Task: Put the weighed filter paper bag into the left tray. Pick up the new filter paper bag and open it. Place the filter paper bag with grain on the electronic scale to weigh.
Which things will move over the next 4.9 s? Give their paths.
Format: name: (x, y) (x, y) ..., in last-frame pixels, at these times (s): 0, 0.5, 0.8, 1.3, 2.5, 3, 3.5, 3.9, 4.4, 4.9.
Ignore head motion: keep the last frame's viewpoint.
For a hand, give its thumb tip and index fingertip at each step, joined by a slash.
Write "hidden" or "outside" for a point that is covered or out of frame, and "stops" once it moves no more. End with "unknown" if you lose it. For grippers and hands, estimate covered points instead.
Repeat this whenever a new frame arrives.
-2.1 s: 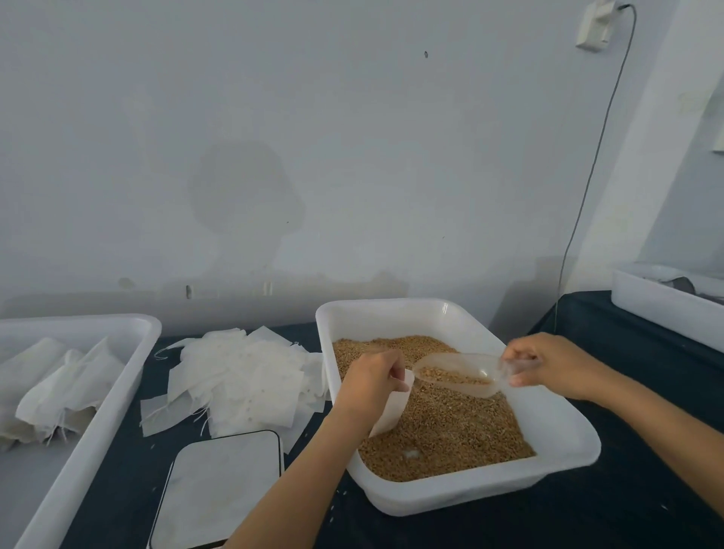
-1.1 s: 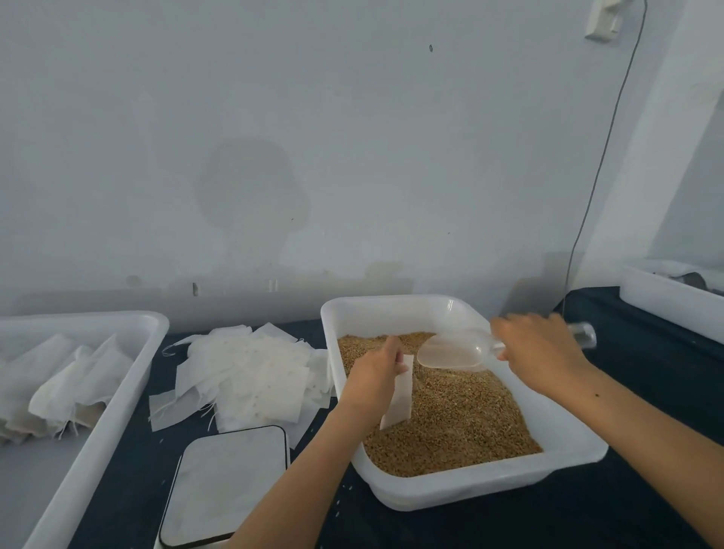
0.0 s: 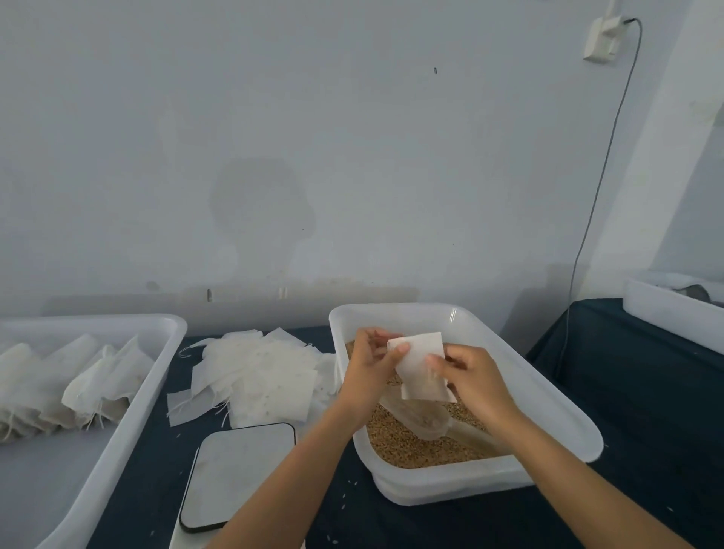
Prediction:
white filter paper bag: (421, 367) (440, 391) (454, 394) (454, 391) (408, 378) (354, 368) (238, 429) (245, 436) stops
left hand: (403, 344)/(394, 339) (429, 404)/(421, 367) (431, 387)/(424, 386) (427, 389)/(419, 393) (396, 351)/(393, 356) (335, 347)/(331, 355) (209, 407)/(204, 416) (220, 419)/(213, 405) (193, 419)/(186, 402) (212, 421)/(204, 407)
right hand: (425, 355)/(423, 368) (423, 403)/(431, 379) (438, 408)/(446, 391) (437, 401)/(448, 389) (413, 363)/(411, 359) (364, 332)/(364, 331) (244, 416)/(252, 423) (271, 411)/(265, 398) (299, 409)/(292, 388) (286, 409)/(287, 392)

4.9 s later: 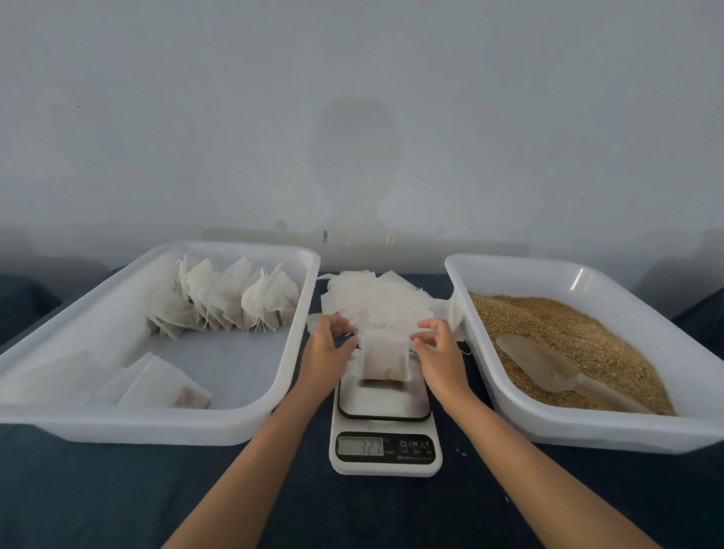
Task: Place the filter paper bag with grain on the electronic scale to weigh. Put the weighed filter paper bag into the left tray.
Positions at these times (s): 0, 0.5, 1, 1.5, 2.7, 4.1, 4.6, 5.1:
white filter paper bag: (385, 357) (385, 357) (395, 352) (519, 302) (601, 342) (573, 350) (469, 305) (385, 357)
left hand: (354, 337)/(348, 325) (391, 320)/(389, 313) (404, 309)/(398, 310) (500, 259)/(495, 261) (566, 332)/(560, 336) (569, 311)/(556, 311) (462, 266)/(453, 266) (377, 319)/(370, 313)
right hand: (417, 338)/(417, 324) (397, 340)/(403, 324) (393, 330)/(412, 315) (517, 308)/(516, 301) (613, 325)/(610, 331) (581, 314)/(576, 340) (485, 268)/(494, 306) (392, 318)/(402, 344)

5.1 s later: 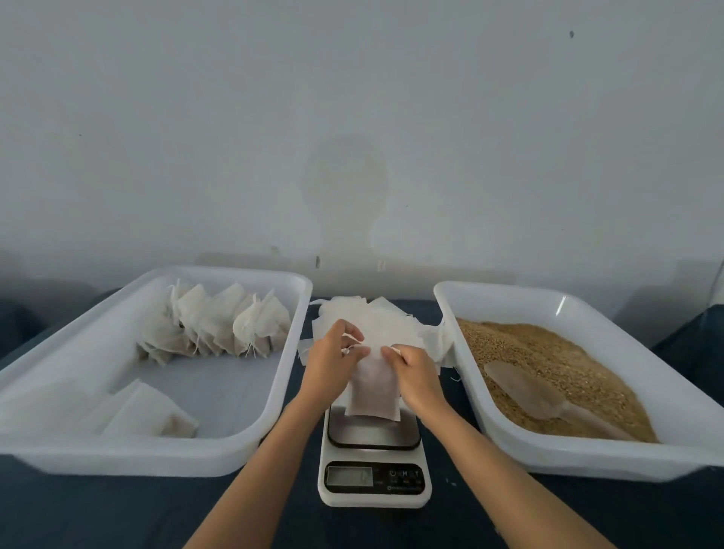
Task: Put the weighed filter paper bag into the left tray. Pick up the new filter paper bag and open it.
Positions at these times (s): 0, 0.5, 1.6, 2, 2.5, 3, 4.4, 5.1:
white filter paper bag: (374, 385) (373, 387) (378, 385) (313, 330) (180, 403) (174, 415) stops
white filter paper bag: hidden hidden hidden hidden hidden hidden (443, 299) (551, 360)
left hand: (367, 346)/(360, 341) (338, 339)/(341, 331) (378, 358)/(371, 344) (311, 292)/(303, 302) (173, 382)/(171, 382) (197, 343)/(181, 337) (390, 311)/(388, 307) (537, 341)/(529, 350)
right hand: (382, 345)/(392, 372) (409, 334)/(399, 328) (385, 358)/(386, 344) (313, 297)/(312, 293) (206, 402)/(198, 385) (214, 374)/(196, 383) (450, 287)/(456, 293) (544, 359)/(546, 355)

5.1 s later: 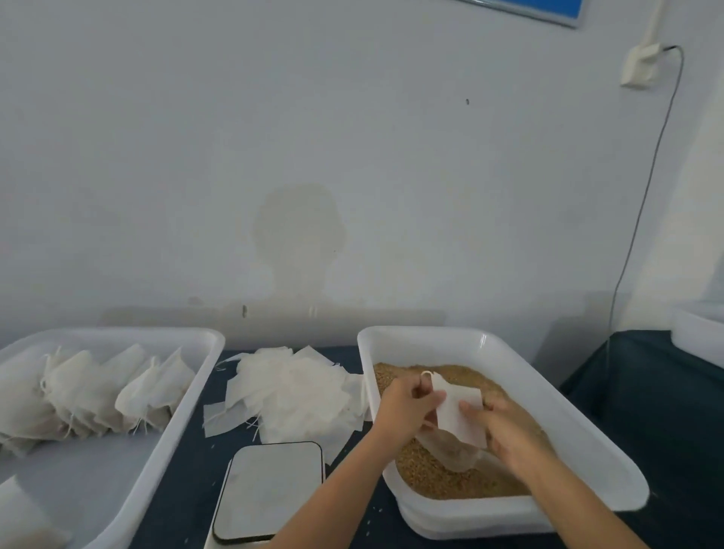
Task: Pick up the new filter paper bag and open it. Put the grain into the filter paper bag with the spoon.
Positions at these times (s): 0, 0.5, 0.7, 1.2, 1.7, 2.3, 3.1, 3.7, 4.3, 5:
clear plastic scoop: (466, 455) (466, 455) (466, 455) (466, 455) (468, 453) (512, 433) (528, 414) (517, 404) (509, 392) (490, 406)
white filter paper bag: (457, 410) (434, 426) (438, 427) (453, 426) (436, 423) (436, 451) (438, 420) (444, 437) (440, 441) (433, 417)
left hand: (442, 391)/(431, 403) (438, 387)/(444, 407) (446, 399)/(445, 411) (449, 410)/(453, 419) (429, 384)/(429, 379) (428, 395)/(428, 398) (439, 404)/(448, 402) (454, 414)/(453, 407) (456, 418)/(452, 414) (427, 380)/(429, 386)
right hand: (454, 407)/(457, 402) (432, 402)/(435, 416) (441, 401)/(438, 418) (463, 411)/(466, 427) (477, 477)/(490, 463) (540, 419)/(538, 418) (557, 428)/(559, 421) (556, 408)/(554, 399) (544, 381)/(543, 374) (507, 422)/(511, 419)

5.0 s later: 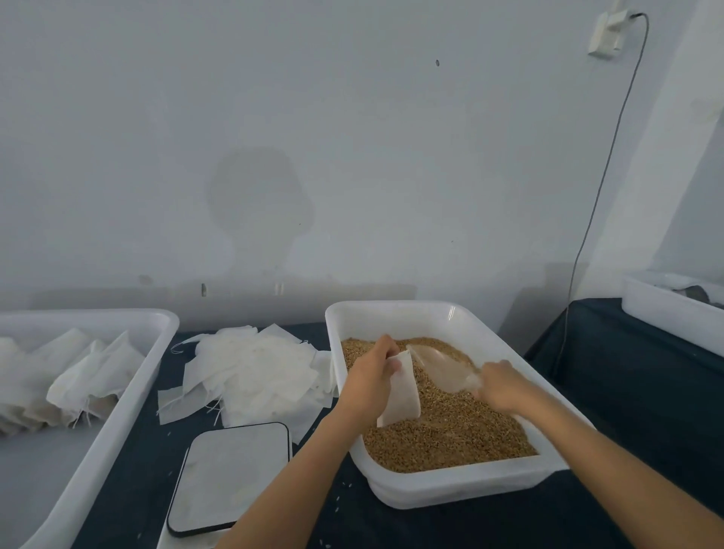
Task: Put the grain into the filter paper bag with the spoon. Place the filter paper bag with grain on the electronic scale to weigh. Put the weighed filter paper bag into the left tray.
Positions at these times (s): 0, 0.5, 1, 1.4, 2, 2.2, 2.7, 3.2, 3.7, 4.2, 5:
clear plastic scoop: (457, 376) (431, 406) stops
white filter paper bag: (400, 391) (403, 381) (334, 357) (244, 420) (233, 450) (233, 450) (233, 450) (238, 450) (99, 411) outside outside
left hand: (395, 354)/(396, 359) (400, 356)/(402, 361) (327, 362)/(320, 359) (223, 395)/(216, 417) (201, 421)/(200, 406) (193, 418)/(189, 404) (198, 425)/(194, 411) (246, 427)/(231, 398) (114, 366)/(97, 379) outside (96, 401)/(82, 401)
right hand: (473, 390)/(477, 387) (424, 357)/(414, 358) (345, 344)/(341, 366) (248, 399)/(271, 419) (274, 399)/(264, 398) (287, 396)/(275, 395) (281, 404)/(269, 401) (247, 414)/(249, 396) (122, 368)/(120, 344) (1, 473)/outside (252, 362)/(244, 354)

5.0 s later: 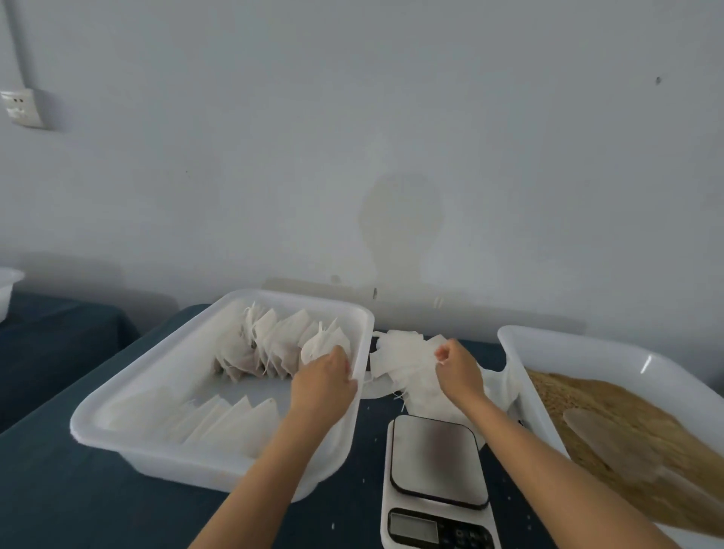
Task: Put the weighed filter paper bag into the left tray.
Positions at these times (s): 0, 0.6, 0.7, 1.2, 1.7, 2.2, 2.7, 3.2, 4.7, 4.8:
clear plastic scoop: (633, 458) (633, 458) (633, 458) (633, 458) (633, 458) (633, 458) (633, 458) (633, 458) (633, 458) (675, 465)
white filter paper bag: hidden (445, 372) (448, 371) (515, 331) (639, 424) (628, 449) (641, 460) (642, 457) (651, 434) (659, 436)
left hand: (350, 368)/(343, 366) (357, 366)/(352, 366) (356, 366)/(351, 368) (437, 364)/(435, 355) (650, 398)/(644, 419) (625, 410)/(640, 425) (648, 418)/(648, 437) (660, 432)/(660, 449) (662, 437)/(650, 439) (675, 439)/(661, 446)
right hand: (445, 366)/(437, 357) (438, 363)/(445, 365) (448, 360)/(446, 369) (523, 325)/(523, 329) (631, 413)/(627, 420) (628, 415)/(609, 425) (662, 406)/(653, 445) (646, 428)/(630, 442) (677, 420)/(661, 448) (660, 436)/(676, 464)

